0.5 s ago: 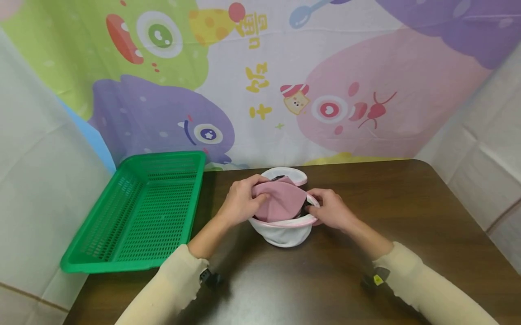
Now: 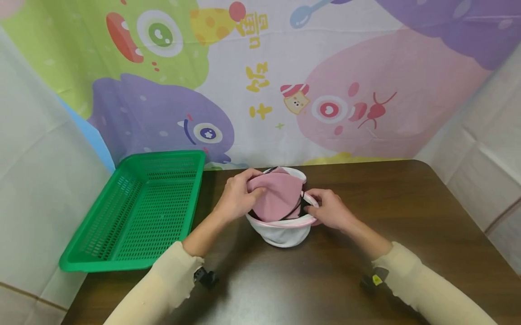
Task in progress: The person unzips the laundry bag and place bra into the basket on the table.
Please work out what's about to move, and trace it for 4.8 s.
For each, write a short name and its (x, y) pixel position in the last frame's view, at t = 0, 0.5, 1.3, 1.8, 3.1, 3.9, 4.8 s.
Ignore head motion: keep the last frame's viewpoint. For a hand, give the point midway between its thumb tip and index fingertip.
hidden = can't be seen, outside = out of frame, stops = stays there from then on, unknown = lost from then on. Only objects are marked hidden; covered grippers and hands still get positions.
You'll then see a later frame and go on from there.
pink bra with black straps: (275, 195) (272, 191) (263, 187) (255, 186) (221, 186) (198, 183) (175, 173)
left hand: (262, 181) (258, 176) (250, 171) (241, 172) (211, 171) (190, 170) (168, 163)

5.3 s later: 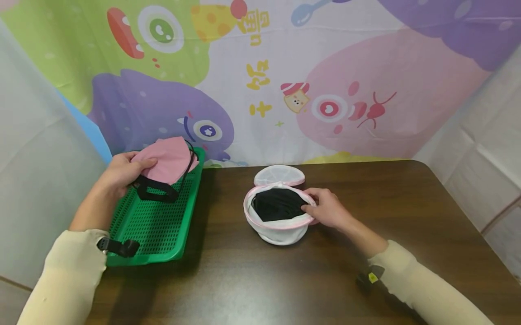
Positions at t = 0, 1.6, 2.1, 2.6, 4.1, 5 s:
pink bra with black straps: (165, 165) (163, 182) (164, 187) (164, 193) (163, 192) (158, 194)
left hand: (160, 158) (158, 180) (161, 185) (158, 191) (164, 173) (171, 158)

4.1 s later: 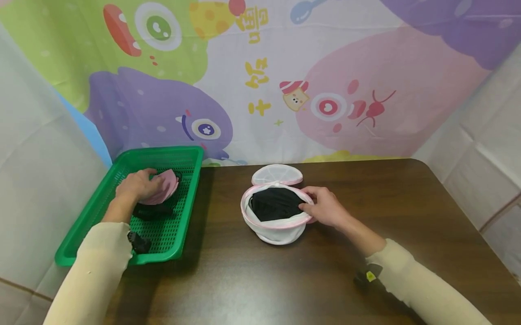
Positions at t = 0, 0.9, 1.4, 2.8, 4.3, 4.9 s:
left hand: (163, 172) (169, 157) (179, 156) (226, 173) (255, 201) (259, 198)

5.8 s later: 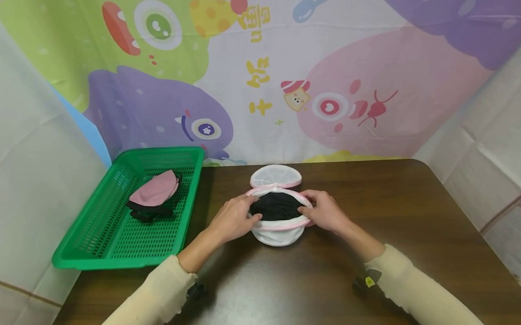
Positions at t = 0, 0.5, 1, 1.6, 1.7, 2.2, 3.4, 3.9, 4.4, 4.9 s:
left hand: (258, 205) (259, 208) (261, 209) (262, 206) (262, 203) (258, 198) (260, 212) (256, 217) (260, 217) (261, 216)

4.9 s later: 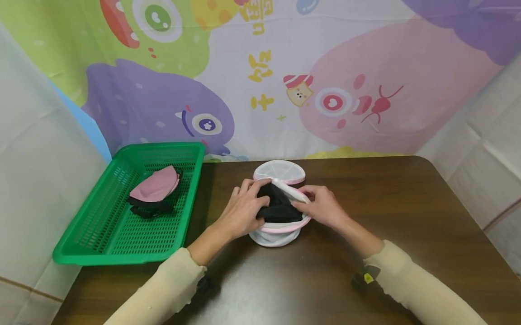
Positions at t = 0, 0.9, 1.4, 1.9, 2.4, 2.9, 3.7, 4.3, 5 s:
black bra: (279, 206) (280, 208) (276, 206) (279, 208) (281, 210) (279, 210) (274, 204) (269, 200) (265, 194)
left hand: (262, 212) (261, 206) (259, 200) (262, 203) (262, 206) (261, 205) (256, 197) (250, 191) (247, 185)

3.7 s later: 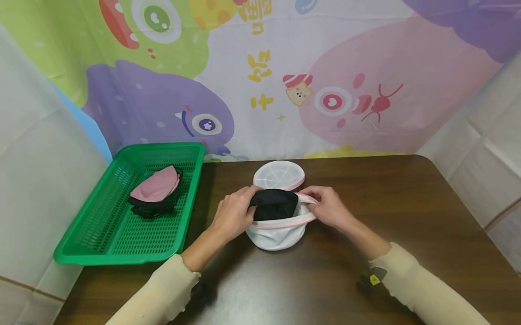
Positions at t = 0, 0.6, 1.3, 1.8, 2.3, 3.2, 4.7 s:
black bra: (274, 204) (269, 200) (265, 194) (260, 193) (254, 190) (243, 185) (214, 168)
left hand: (256, 197) (250, 191) (247, 185) (243, 185) (236, 182) (226, 177) (201, 166)

